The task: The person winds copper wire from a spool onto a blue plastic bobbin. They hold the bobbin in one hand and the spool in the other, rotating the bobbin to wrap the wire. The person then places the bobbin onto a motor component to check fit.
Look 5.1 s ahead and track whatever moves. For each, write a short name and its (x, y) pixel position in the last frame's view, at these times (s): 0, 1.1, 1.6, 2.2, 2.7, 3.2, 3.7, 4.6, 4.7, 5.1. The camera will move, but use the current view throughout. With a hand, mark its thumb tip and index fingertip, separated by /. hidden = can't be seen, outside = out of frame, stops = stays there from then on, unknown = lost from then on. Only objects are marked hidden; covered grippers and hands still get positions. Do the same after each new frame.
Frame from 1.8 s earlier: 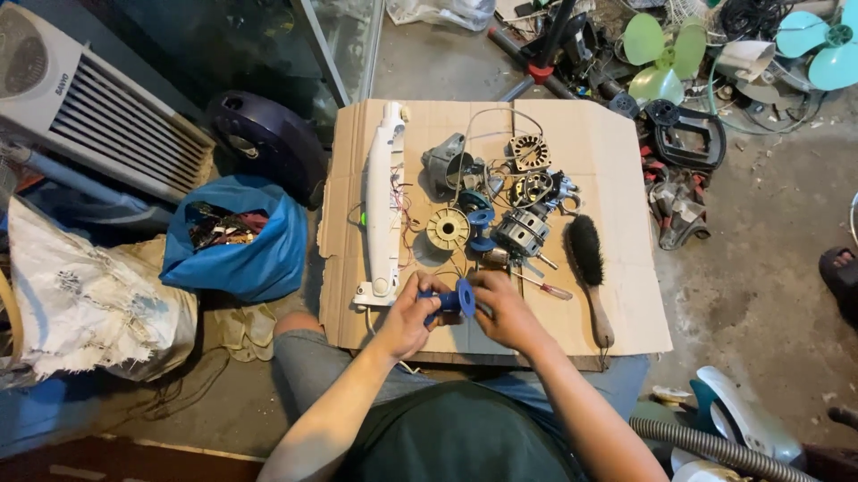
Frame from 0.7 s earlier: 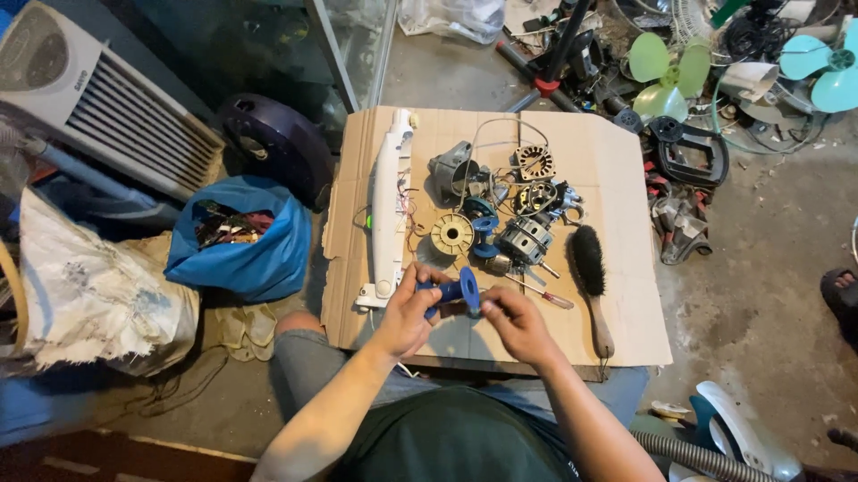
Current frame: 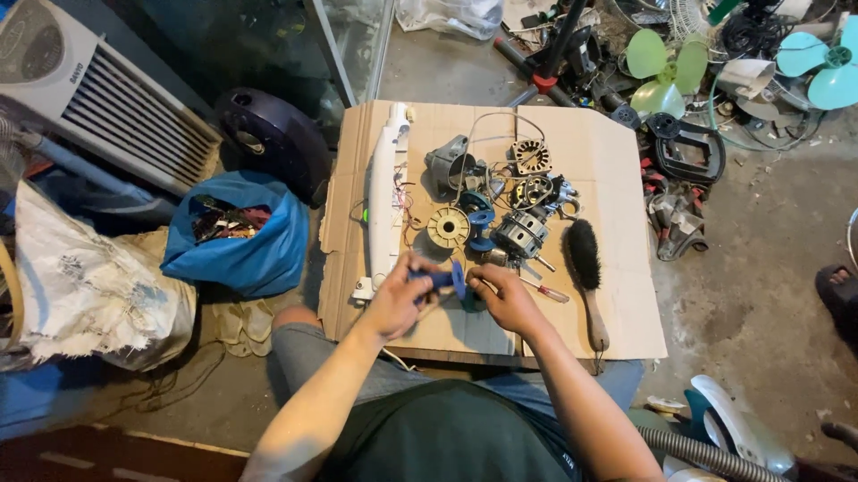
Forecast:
blue plastic bobbin: (442, 280) (451, 310) (459, 297) (450, 272) (445, 260) (459, 263) (456, 279) (445, 274) (439, 266) (434, 263)
left hand: (433, 280)/(420, 270) (446, 311)/(446, 293) (451, 307)/(457, 286) (445, 289)/(443, 277) (439, 267)/(428, 263) (453, 276)/(451, 274) (457, 291)/(453, 263) (437, 283)/(430, 268) (428, 263)/(420, 254) (426, 259)/(414, 259)
right hand: (470, 281)/(464, 278) (478, 277)/(475, 279) (470, 291)/(474, 290) (467, 285)/(464, 283) (470, 292)/(468, 292) (487, 282)/(486, 281) (470, 302)/(469, 300) (465, 256)/(465, 256) (462, 263)/(463, 261) (450, 305)/(451, 301)

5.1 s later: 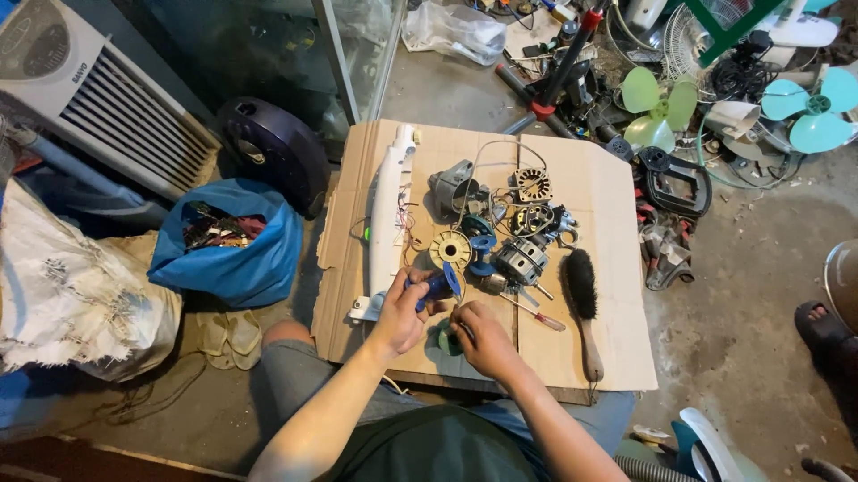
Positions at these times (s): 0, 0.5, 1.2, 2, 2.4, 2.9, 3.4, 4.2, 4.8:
blue plastic bobbin: (440, 284) (428, 289) (418, 280) (420, 279) (437, 287) (450, 300) (434, 292) (425, 267) (415, 253)
green spool of copper wire: (448, 340) (448, 340) (448, 340) (448, 340) (452, 324) (466, 324) (470, 304) (508, 258) (476, 266)
red-handled screwdriver: (538, 316) (538, 316) (496, 298) (484, 309) (482, 329) hidden hidden hidden hidden
left hand: (432, 280)/(420, 279) (417, 290)/(407, 288) (408, 282)/(397, 278) (410, 281)/(398, 277) (432, 290)/(417, 287) (441, 302)/(428, 296) (421, 294)/(407, 289) (415, 268)/(401, 266) (410, 250)/(396, 251)
right hand: (452, 326)/(453, 322) (509, 317)/(503, 302) (502, 314)/(500, 306) (494, 320)/(490, 313) (498, 346)/(490, 345) (500, 336)/(485, 313) (498, 312)/(486, 299) (535, 275)/(526, 250) (502, 280)/(491, 262)

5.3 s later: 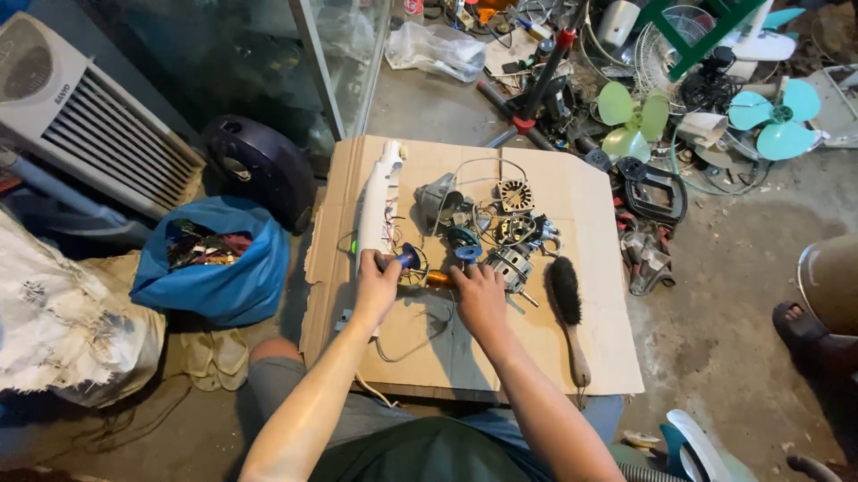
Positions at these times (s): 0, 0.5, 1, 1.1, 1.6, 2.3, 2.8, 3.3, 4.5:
blue plastic bobbin: (397, 260) (415, 268) (430, 276) (426, 270) (403, 264) (409, 267) (414, 260) (420, 259) (423, 256)
green spool of copper wire: (438, 278) (460, 284) (467, 287) (462, 281) (473, 284) (479, 278) (481, 268) (487, 264) (480, 270)
red-handled screwdriver: hidden hidden (464, 307) (458, 300) (436, 284) (445, 277) (443, 269) (450, 270) (449, 275)
left hand: (397, 265)/(385, 262) (413, 265)/(406, 264) (424, 271)/(412, 269) (420, 268)/(410, 266) (404, 272)/(391, 266) (405, 268)/(395, 265) (409, 265)/(398, 263) (410, 263)/(399, 261) (416, 261)/(406, 258)
right hand: (467, 290)/(452, 272) (475, 305)/(470, 291) (469, 312)/(470, 301) (459, 308)/(463, 300) (436, 279)/(447, 287) (443, 266)/(456, 277) (445, 258)/(456, 271) (448, 257)/(465, 269) (459, 275)/(470, 278)

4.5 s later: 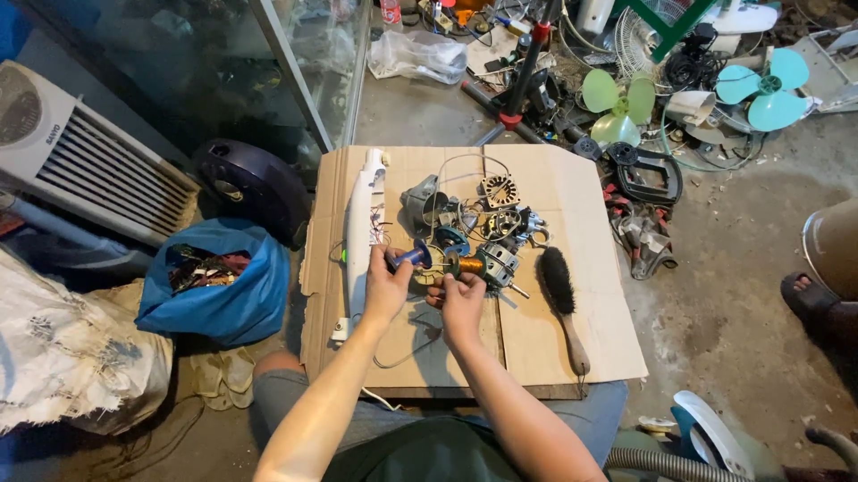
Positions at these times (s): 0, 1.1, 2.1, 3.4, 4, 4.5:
blue plastic bobbin: (412, 257) (393, 265) (395, 320) (425, 314) (425, 324) (427, 321)
green spool of copper wire: (471, 266) (454, 261) (430, 281) stops
red-handled screwdriver: (437, 273) (426, 267) (396, 287) stops
left hand: (406, 262)/(395, 261) (389, 270)/(377, 270) (387, 320)/(378, 319) (421, 321)/(411, 308) (417, 322)/(408, 314) (418, 317)/(413, 320)
right hand: (450, 273)/(463, 276) (451, 288)/(452, 254) (410, 318)/(407, 292) (442, 311)/(437, 304) (443, 318)/(442, 314) (439, 334)/(440, 331)

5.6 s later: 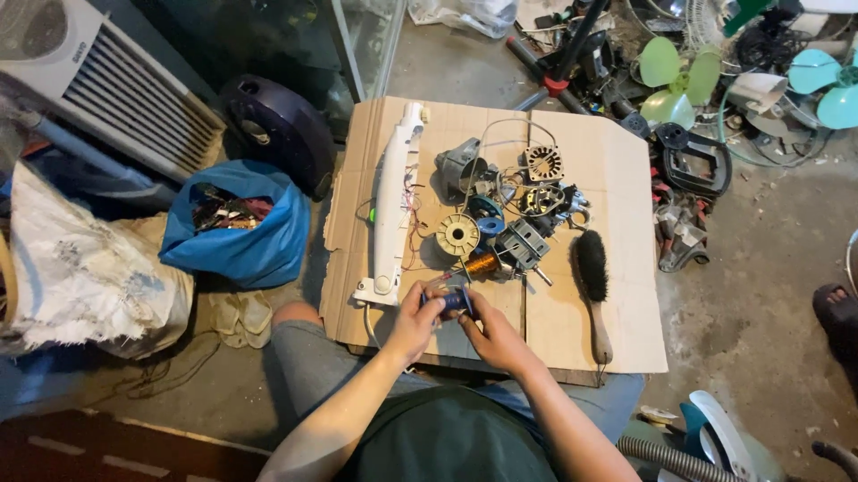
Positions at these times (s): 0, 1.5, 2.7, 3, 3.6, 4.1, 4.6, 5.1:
blue plastic bobbin: (454, 301) (466, 294) (455, 317) (455, 312) (440, 312) (443, 314) (449, 301) (450, 301)
left hand: (442, 301)/(431, 299) (458, 297)/(450, 283) (444, 311)/(433, 301) (449, 311)/(439, 299) (432, 307)/(436, 288) (437, 307)/(442, 293) (443, 295)/(444, 285) (442, 297)/(444, 286)
right hand: (463, 317)/(457, 288) (480, 272)/(480, 266) (474, 316)/(464, 306) (491, 309)/(490, 291) (458, 309)/(460, 308) (461, 307)/(472, 303) (476, 298)/(477, 297) (478, 298)/(477, 297)

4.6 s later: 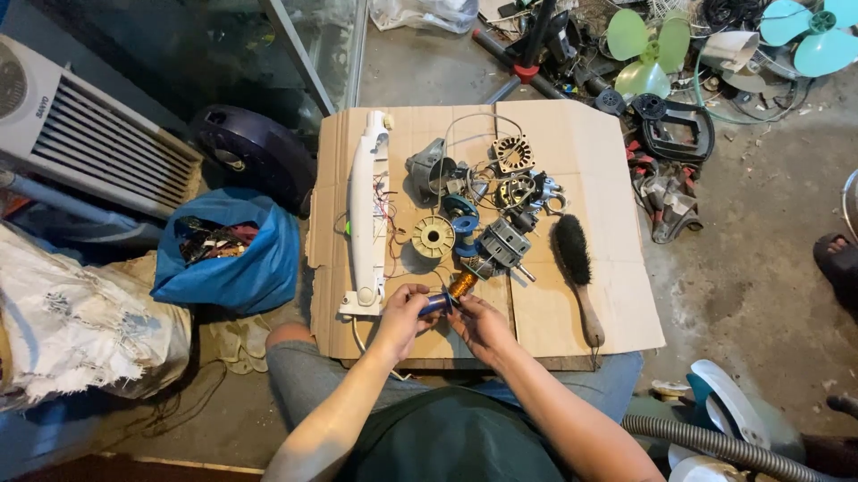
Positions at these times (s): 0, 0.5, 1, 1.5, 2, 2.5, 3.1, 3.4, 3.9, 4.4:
blue plastic bobbin: (434, 304) (435, 304) (436, 299) (440, 298) (441, 297) (445, 298) (450, 295) (444, 294) (442, 292) (449, 302)
green spool of copper wire: (461, 284) (461, 284) (461, 284) (461, 284) (471, 284) (477, 278) (485, 272) (479, 274) stops
right hand: (461, 298)/(463, 297) (464, 297)/(463, 296) (463, 291)/(459, 298) (495, 264)/(513, 223) (494, 269)/(521, 231) (500, 266)/(530, 240) (508, 265)/(536, 242) (501, 262)/(529, 239) stops

